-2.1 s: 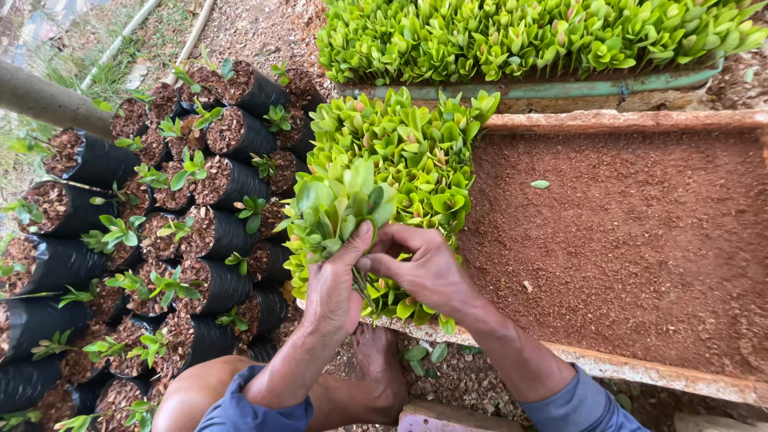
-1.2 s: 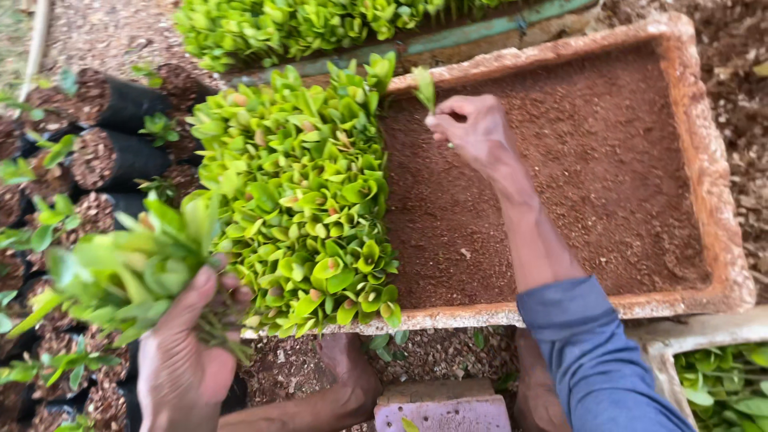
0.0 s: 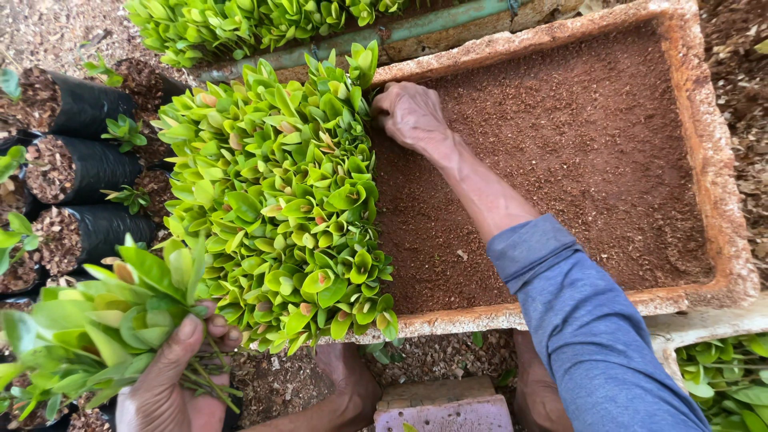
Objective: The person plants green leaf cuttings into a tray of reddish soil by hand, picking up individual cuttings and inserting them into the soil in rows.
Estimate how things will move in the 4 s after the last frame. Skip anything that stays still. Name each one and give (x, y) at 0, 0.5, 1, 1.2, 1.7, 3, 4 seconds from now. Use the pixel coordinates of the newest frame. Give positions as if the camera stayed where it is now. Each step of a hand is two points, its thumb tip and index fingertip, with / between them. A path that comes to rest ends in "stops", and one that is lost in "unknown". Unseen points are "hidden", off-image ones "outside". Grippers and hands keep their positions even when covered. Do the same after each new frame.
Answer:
bunch of green leaf cuttings: (114, 330) (173, 300) (170, 307) (189, 308) (218, 294) (169, 314) (181, 317)
single green leaf cutting: hidden hidden hidden hidden (277, 244) (358, 91) (358, 99)
left hand: (193, 322)/(200, 308) (233, 309)/(246, 290) (220, 304)/(225, 274) (239, 302)/(247, 267) (259, 280)/(267, 258) (235, 306)/(203, 262) (243, 309)/(215, 259)
right hand: (390, 109)/(379, 113) (382, 113)/(383, 113) (264, 319)/(267, 297) (259, 325)/(265, 298) (279, 310)/(285, 281) (376, 113)/(366, 109) (399, 124)/(389, 127)

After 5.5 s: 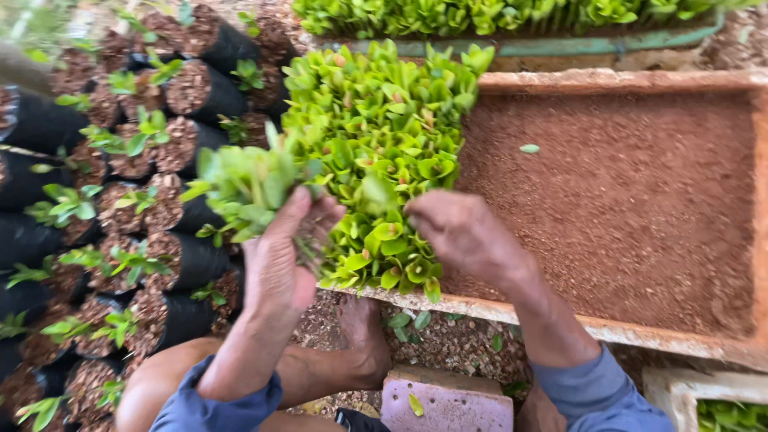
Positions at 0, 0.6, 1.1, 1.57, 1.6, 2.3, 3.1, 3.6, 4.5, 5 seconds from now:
bunch of green leaf cuttings: (254, 192) (256, 200) (255, 205) (259, 205) (259, 206) (304, 207) (278, 207) (275, 213) (292, 211) (287, 215)
single green leaf cutting: (382, 197) (467, 94) (461, 92) (454, 102) (454, 100) hidden hidden hidden hidden hidden
single green leaf cutting: hidden hidden hidden hidden hidden hidden (405, 181) (489, 135) (479, 111) (463, 99)
left hand: (308, 192)/(305, 184) (297, 210)/(303, 202) (304, 211)/(278, 169) (306, 216)/(309, 203) (308, 216)/(311, 201) (331, 211)/(353, 199) (317, 200)/(339, 184) (313, 218)/(323, 212) (337, 227)/(327, 212) (331, 229)/(330, 229)
right hand: (416, 225)/(411, 220) (475, 118)/(472, 117) (477, 117)/(465, 115) (475, 125)/(475, 130) (474, 127)/(474, 131) (470, 124)/(465, 122) (389, 197)/(385, 190) (451, 179)/(448, 178) (517, 100)/(517, 127) (479, 120)/(490, 129)

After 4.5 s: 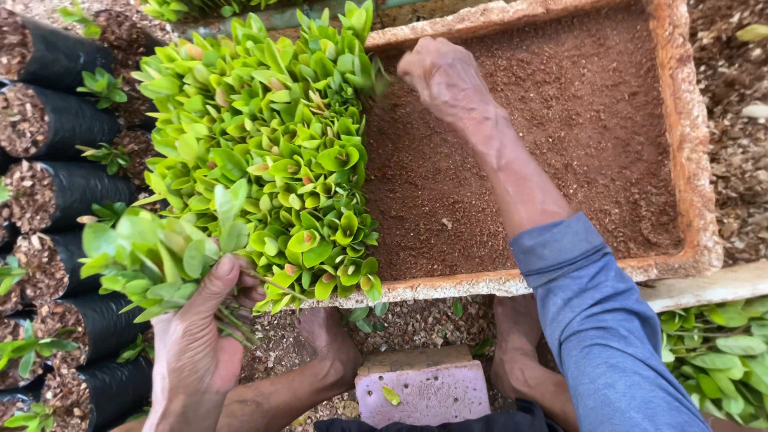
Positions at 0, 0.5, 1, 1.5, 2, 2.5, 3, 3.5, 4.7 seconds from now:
bunch of green leaf cuttings: (168, 262) (165, 265) (165, 266) (188, 260) (207, 251) (190, 261) (119, 282) (132, 283) (238, 251)
single green leaf cutting: (377, 79) (355, 70) (350, 70) (353, 69) hidden hidden hidden hidden hidden
single green leaf cutting: hidden hidden hidden hidden (271, 214) (292, 187) (379, 73) (343, 83) hidden
left hand: (231, 263)/(220, 246) (230, 265)/(233, 263) (231, 269)/(232, 265) (247, 268)/(248, 266) (268, 257)/(260, 248) (260, 267)/(245, 262) (207, 277)/(189, 255) (214, 278)/(194, 260) (298, 271)/(279, 252)
right hand: (415, 58)/(423, 88) (381, 88)/(394, 97) (383, 82)/(380, 108) (382, 100)/(380, 104) (294, 267)/(282, 254) (334, 206)/(326, 196) (381, 102)/(379, 100) (372, 102)/(361, 105) (279, 273)/(284, 260)

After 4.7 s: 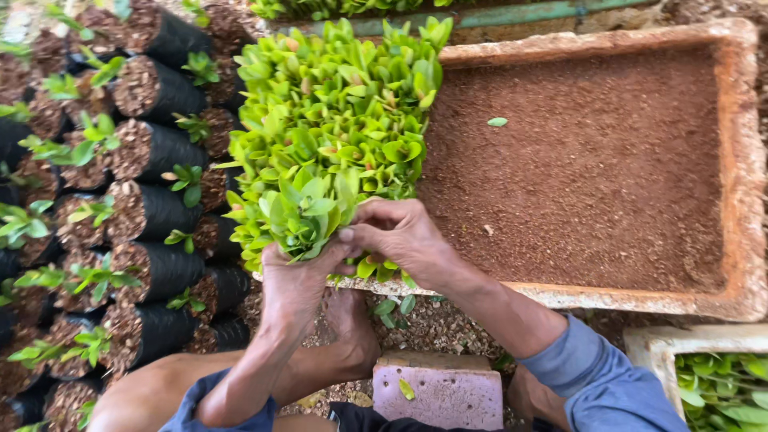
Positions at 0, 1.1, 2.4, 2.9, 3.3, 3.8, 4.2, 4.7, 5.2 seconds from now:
bunch of green leaf cuttings: (306, 216) (286, 219) (267, 224) (250, 223) (265, 224) (266, 223) (275, 219) (274, 225) (258, 227)
single green leaf cutting: (347, 198) (421, 105) hidden hidden hidden hidden hidden hidden hidden
single green leaf cutting: hidden hidden (329, 203) (478, 104) (427, 121) (421, 121) (419, 130) hidden hidden
left hand: (353, 242)/(338, 224) (317, 241)/(314, 221) (319, 222)/(299, 206) (297, 225)/(296, 229) (308, 232)/(303, 225) (309, 230)/(305, 225) (316, 232)/(315, 229) (302, 229)/(318, 221) (277, 210)/(270, 228)
right hand: (342, 236)/(345, 228) (447, 123)/(448, 130) (320, 249)/(328, 241) (467, 129)/(467, 125) (437, 140)/(452, 150) (442, 139)/(452, 143) (451, 141)/(442, 148) (439, 143)/(430, 135) (348, 243)/(336, 235)

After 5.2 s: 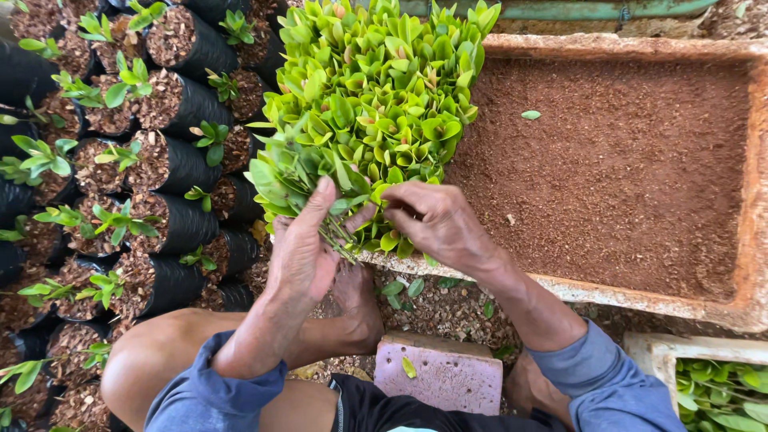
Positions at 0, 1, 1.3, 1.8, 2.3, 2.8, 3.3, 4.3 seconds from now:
bunch of green leaf cuttings: (302, 182) (297, 179) (299, 178) (311, 177) (331, 183) (321, 189) (299, 176) (314, 183)
single green leaf cutting: hidden hidden hidden hidden hidden hidden (476, 125) (459, 122)
left hand: (332, 163)/(306, 189) (333, 185)/(339, 188) (334, 185)/(341, 188) (342, 190)/(349, 192) (362, 190)/(372, 202) (364, 195)/(354, 181) (338, 187)/(337, 183) (352, 199)/(344, 186)
right hand: (387, 209)/(376, 200) (462, 133)/(473, 149) (462, 133)/(460, 135) (489, 133)/(479, 142) (479, 153)/(478, 145) (362, 219)/(362, 212) (457, 152)/(468, 146) (478, 135)/(478, 156)

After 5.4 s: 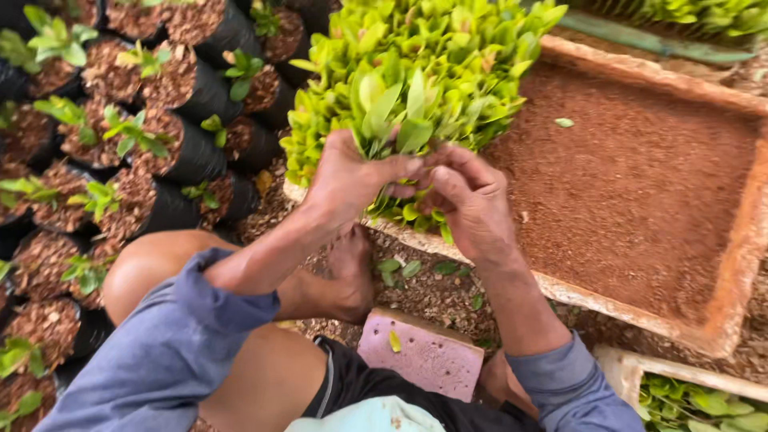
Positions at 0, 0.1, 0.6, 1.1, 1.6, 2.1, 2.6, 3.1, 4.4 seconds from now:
bunch of green leaf cuttings: (386, 118) (396, 129) (294, 86) (321, 93) (313, 105) (341, 115) (369, 144) (391, 158) (350, 141)
single green leaf cutting: hidden hidden (590, 116) (506, 113) (488, 108) (488, 117) hidden hidden hidden
left hand: (427, 166)/(413, 136) (436, 177)/(426, 148) (355, 119)/(338, 102) (367, 131)/(353, 112) (331, 139)/(328, 135) (379, 150)/(367, 118) (404, 183)/(396, 159) (417, 191)/(412, 179) (380, 167)/(367, 155)
right hand: (435, 174)/(433, 157) (428, 175)/(431, 167) (542, 136)/(540, 131) (494, 135)/(500, 140) (484, 136)/(493, 141) (494, 137)/(495, 148) (482, 154)/(483, 154) (459, 169)/(451, 167) (497, 151)/(498, 166)

